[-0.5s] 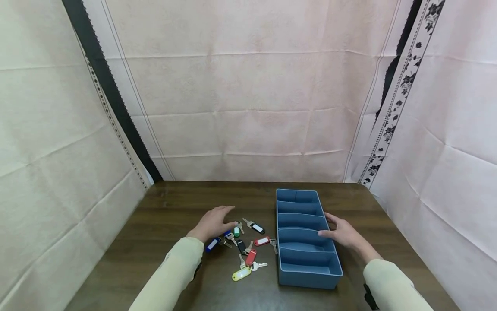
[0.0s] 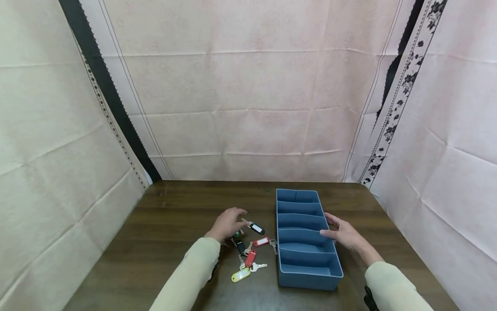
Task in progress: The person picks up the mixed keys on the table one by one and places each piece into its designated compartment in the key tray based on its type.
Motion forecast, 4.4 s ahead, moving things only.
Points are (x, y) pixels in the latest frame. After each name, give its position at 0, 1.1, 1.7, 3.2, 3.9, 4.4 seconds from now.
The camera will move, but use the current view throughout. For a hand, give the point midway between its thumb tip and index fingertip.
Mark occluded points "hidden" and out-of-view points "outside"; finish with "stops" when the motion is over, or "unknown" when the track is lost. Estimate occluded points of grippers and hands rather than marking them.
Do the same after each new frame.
key with black tag: (255, 227) (257, 228) (257, 228) (277, 192) hidden hidden
left hand: (246, 219) (252, 224) (251, 223) (275, 185) (287, 183) (275, 185)

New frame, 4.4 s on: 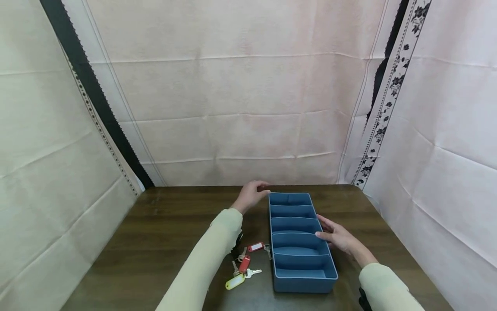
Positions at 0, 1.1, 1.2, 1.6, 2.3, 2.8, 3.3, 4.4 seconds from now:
key with black tag: (234, 254) (234, 254) (234, 254) (234, 254) (234, 252) (234, 252) (234, 251) (240, 218)
left hand: (269, 188) (233, 217) (231, 223) (231, 246) (235, 259) (236, 262) (233, 255) (240, 212)

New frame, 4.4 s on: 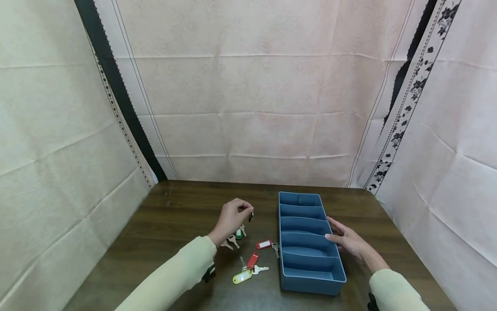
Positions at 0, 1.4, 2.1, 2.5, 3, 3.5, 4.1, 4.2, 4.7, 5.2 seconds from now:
key with black tag: (251, 215) (288, 191) hidden hidden hidden hidden hidden hidden hidden hidden
left hand: (251, 210) (289, 184) (285, 183) (276, 185) (257, 193) (234, 204) (220, 223) (218, 226) (217, 239) (219, 241)

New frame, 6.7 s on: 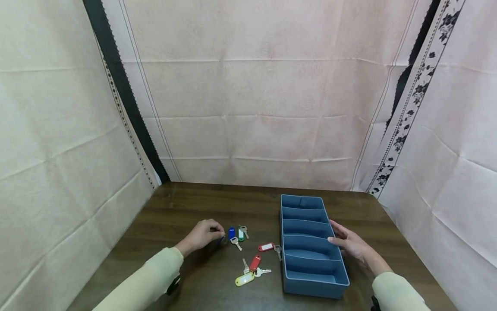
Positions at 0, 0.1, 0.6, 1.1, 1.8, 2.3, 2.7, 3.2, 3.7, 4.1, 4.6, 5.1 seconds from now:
key with blue tag: (223, 239) (223, 237) (231, 231) (242, 225) (265, 214) (284, 206) (296, 206) (305, 211) hidden hidden hidden hidden
left hand: (222, 234) (223, 232) (229, 224) (241, 217) (264, 206) (284, 197) (296, 197) (306, 203) (301, 202) (288, 196) (271, 195) (247, 201)

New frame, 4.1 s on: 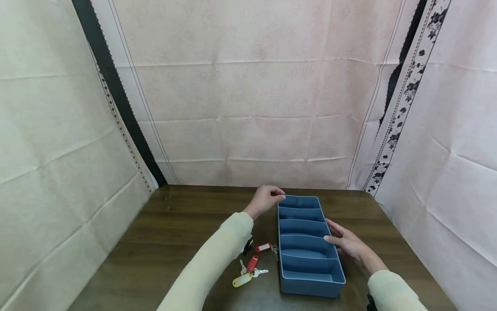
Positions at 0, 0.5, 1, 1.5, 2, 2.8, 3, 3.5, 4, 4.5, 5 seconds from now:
key with blue tag: (228, 237) (228, 237) (228, 237) (228, 237) (228, 237) (228, 238) (228, 238) (226, 237) (224, 234) (229, 225) (240, 219)
left hand: (284, 196) (266, 196) (242, 202) (225, 220) (223, 235) (225, 243) (225, 243) (223, 238) (224, 225) (230, 217) (241, 211)

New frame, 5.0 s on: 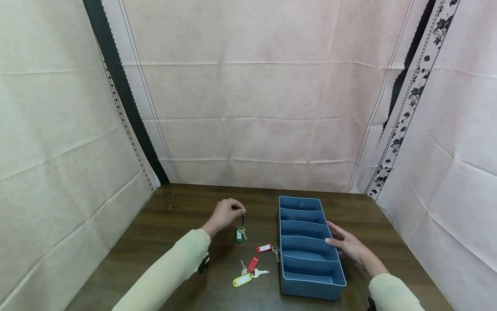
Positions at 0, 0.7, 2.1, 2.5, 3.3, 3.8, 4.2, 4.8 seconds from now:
key with blue tag: (243, 219) (264, 209) hidden hidden hidden hidden hidden hidden
left hand: (243, 211) (264, 201) (302, 204) (296, 202) (270, 208) (255, 224) (246, 243) (244, 266)

